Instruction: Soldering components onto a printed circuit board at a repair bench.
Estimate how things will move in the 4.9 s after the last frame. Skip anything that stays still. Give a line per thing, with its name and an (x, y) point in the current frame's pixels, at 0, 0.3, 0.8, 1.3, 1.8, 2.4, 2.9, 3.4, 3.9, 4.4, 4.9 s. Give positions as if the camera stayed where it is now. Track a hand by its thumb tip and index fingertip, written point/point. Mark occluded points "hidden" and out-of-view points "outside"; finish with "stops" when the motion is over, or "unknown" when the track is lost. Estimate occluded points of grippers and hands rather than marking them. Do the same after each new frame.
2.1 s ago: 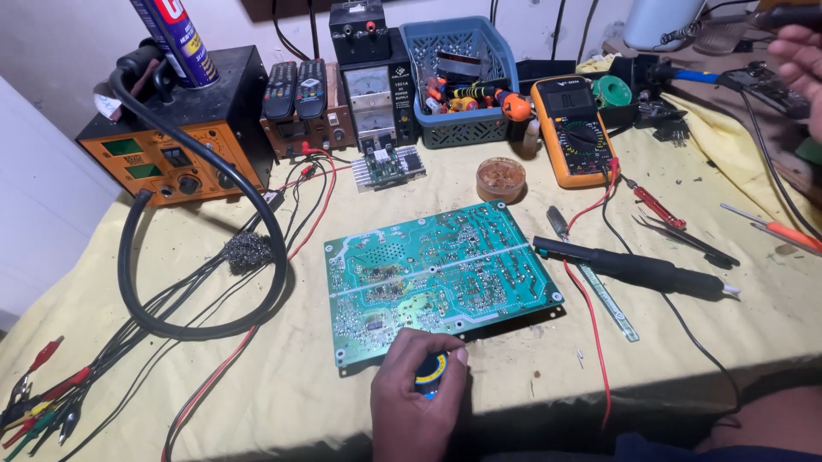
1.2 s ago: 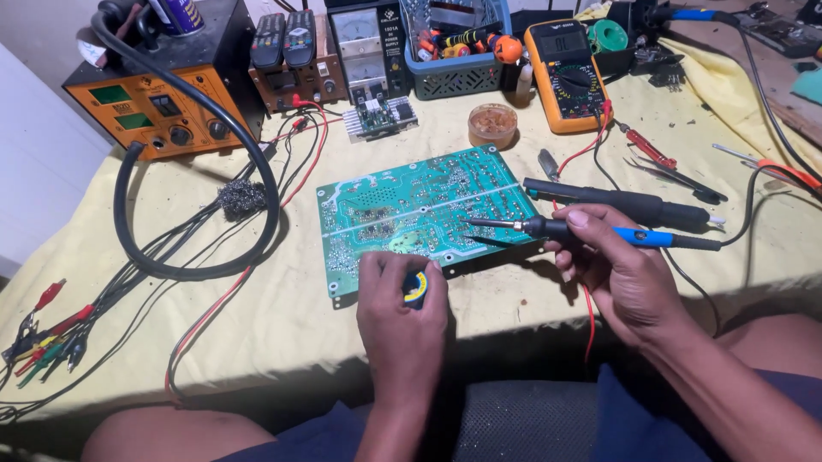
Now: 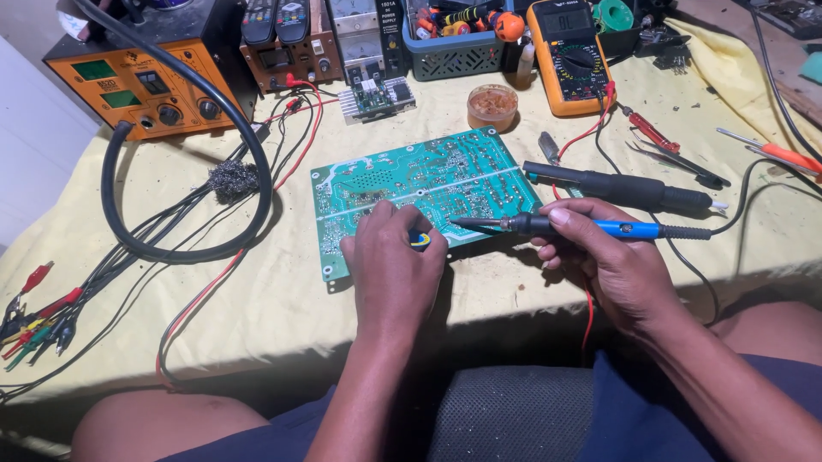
small blue solder wire spool with yellow label: (416, 239) (420, 238) (420, 238) (420, 237) (422, 235) (372, 227) (352, 226) (368, 221) (406, 222) (410, 224) (414, 223)
left hand: (429, 234)/(428, 238) (431, 233)/(430, 237) (430, 233)/(429, 236) (432, 233)/(430, 234) (434, 232)/(430, 235) (399, 203)/(393, 226) (381, 197)/(390, 205) (391, 208)/(385, 198) (417, 223)/(417, 191) (418, 223)/(419, 188) (421, 216)/(422, 191)

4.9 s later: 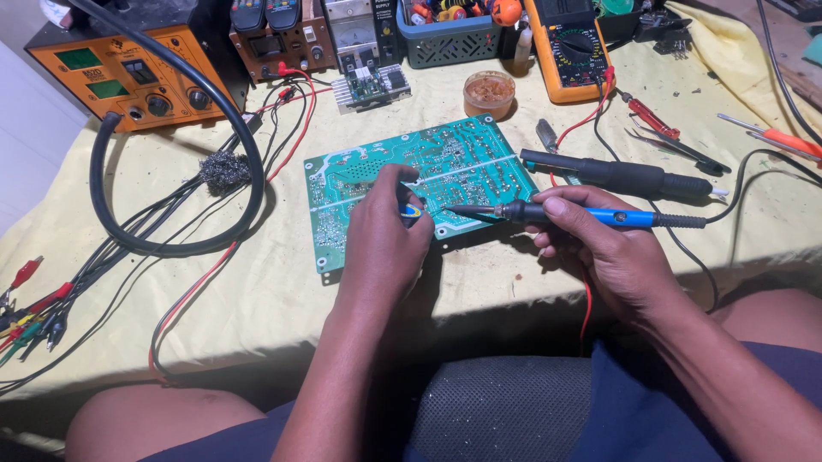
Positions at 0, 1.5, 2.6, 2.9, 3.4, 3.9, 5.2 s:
small blue solder wire spool with yellow label: (410, 213) (414, 210) (396, 209) (393, 203) (404, 207) stops
left hand: (417, 206)/(418, 181) (420, 216)/(426, 182) (411, 204)/(420, 197) (403, 202)/(402, 200) (413, 207)/(419, 206) stops

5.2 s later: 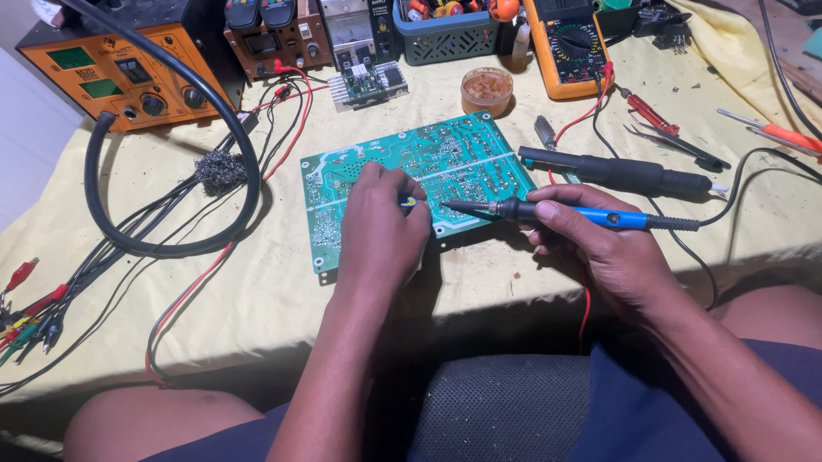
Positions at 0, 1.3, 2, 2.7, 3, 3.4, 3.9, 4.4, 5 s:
small blue solder wire spool with yellow label: (406, 203) (387, 193) (384, 196) (398, 203) stops
left hand: (414, 201)/(419, 202) (401, 187)/(392, 192) (404, 194)/(403, 200) (412, 203)/(416, 201) stops

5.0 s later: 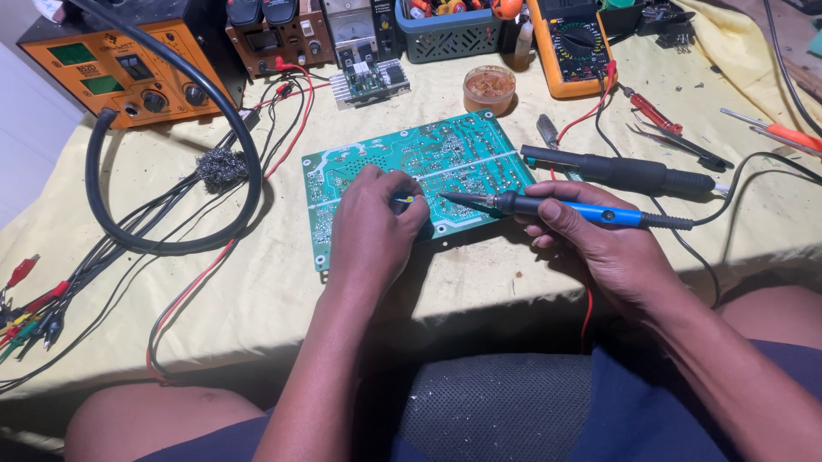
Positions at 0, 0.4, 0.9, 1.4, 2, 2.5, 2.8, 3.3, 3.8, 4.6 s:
small blue solder wire spool with yellow label: (399, 201) (400, 201) (403, 200) (404, 200) (407, 199) (392, 190) (342, 188) (328, 204) (339, 208) (342, 211)
left hand: (418, 200)/(420, 199) (416, 200)/(420, 200) (417, 198)/(422, 196) (419, 196)/(422, 195) (420, 197)/(424, 196) (411, 183)/(411, 191) (366, 163)/(385, 186) (352, 184)/(342, 185) (336, 188)/(334, 190) (380, 186)/(379, 184)
right hand: (542, 208)/(530, 191) (543, 210)/(530, 193) (542, 209)/(528, 193) (543, 210)/(529, 192) (542, 209)/(527, 192) (542, 210)/(530, 193) (544, 211)/(530, 190) (544, 210)/(529, 191) (545, 208)/(529, 189) (559, 199)/(540, 178)

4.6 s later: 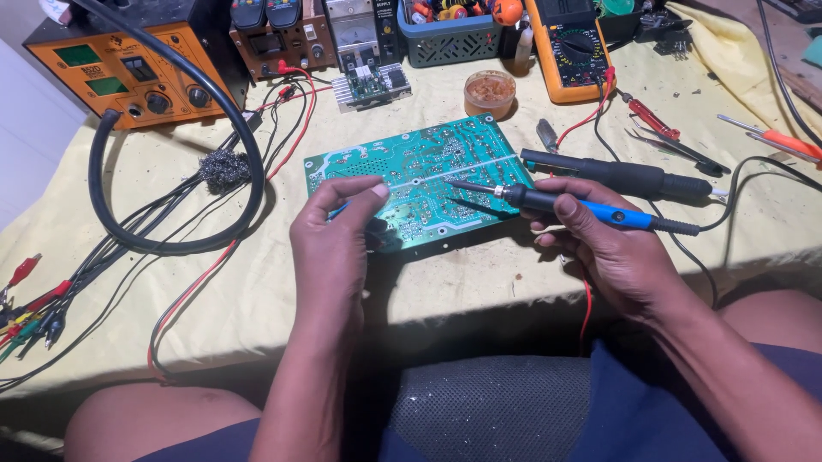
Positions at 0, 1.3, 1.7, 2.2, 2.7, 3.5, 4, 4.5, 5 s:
blue and black soldering iron: (570, 207) (566, 189) (555, 214) (546, 221) stops
small blue solder wire spool with yellow label: (347, 213) (384, 243) (365, 214) (379, 208) (383, 207) (383, 207) (383, 207) (386, 207) (377, 205)
left hand: (384, 189)/(383, 187) (419, 225)/(419, 223) (395, 203)/(389, 204) (394, 205)/(396, 198) (396, 205)/(398, 197) (396, 204)/(398, 198) (395, 204)/(399, 198) (399, 202)/(401, 196) (392, 202)/(396, 196)
right hand: (560, 203)/(541, 182) (549, 166)/(513, 149) (540, 202)/(527, 198) (529, 212)/(516, 209) stops

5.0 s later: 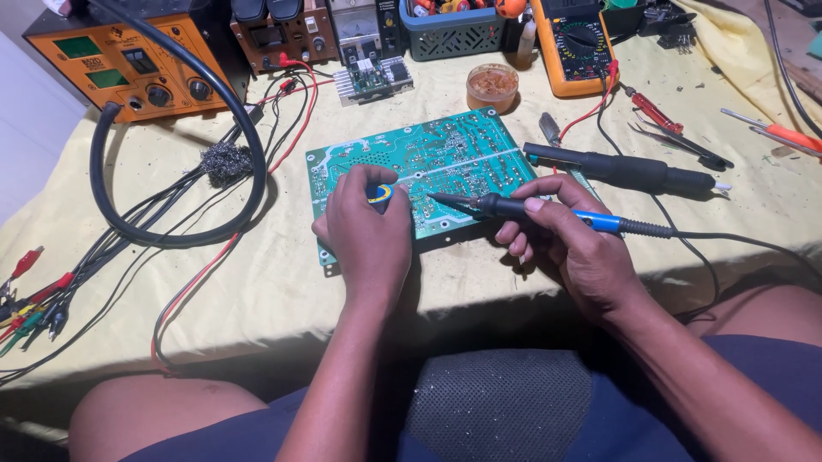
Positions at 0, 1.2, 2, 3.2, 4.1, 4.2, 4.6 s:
right hand: (530, 205)/(516, 200) (534, 204)/(523, 201) (535, 205)/(524, 201) (536, 205)/(522, 199) (549, 198)/(532, 198) stops

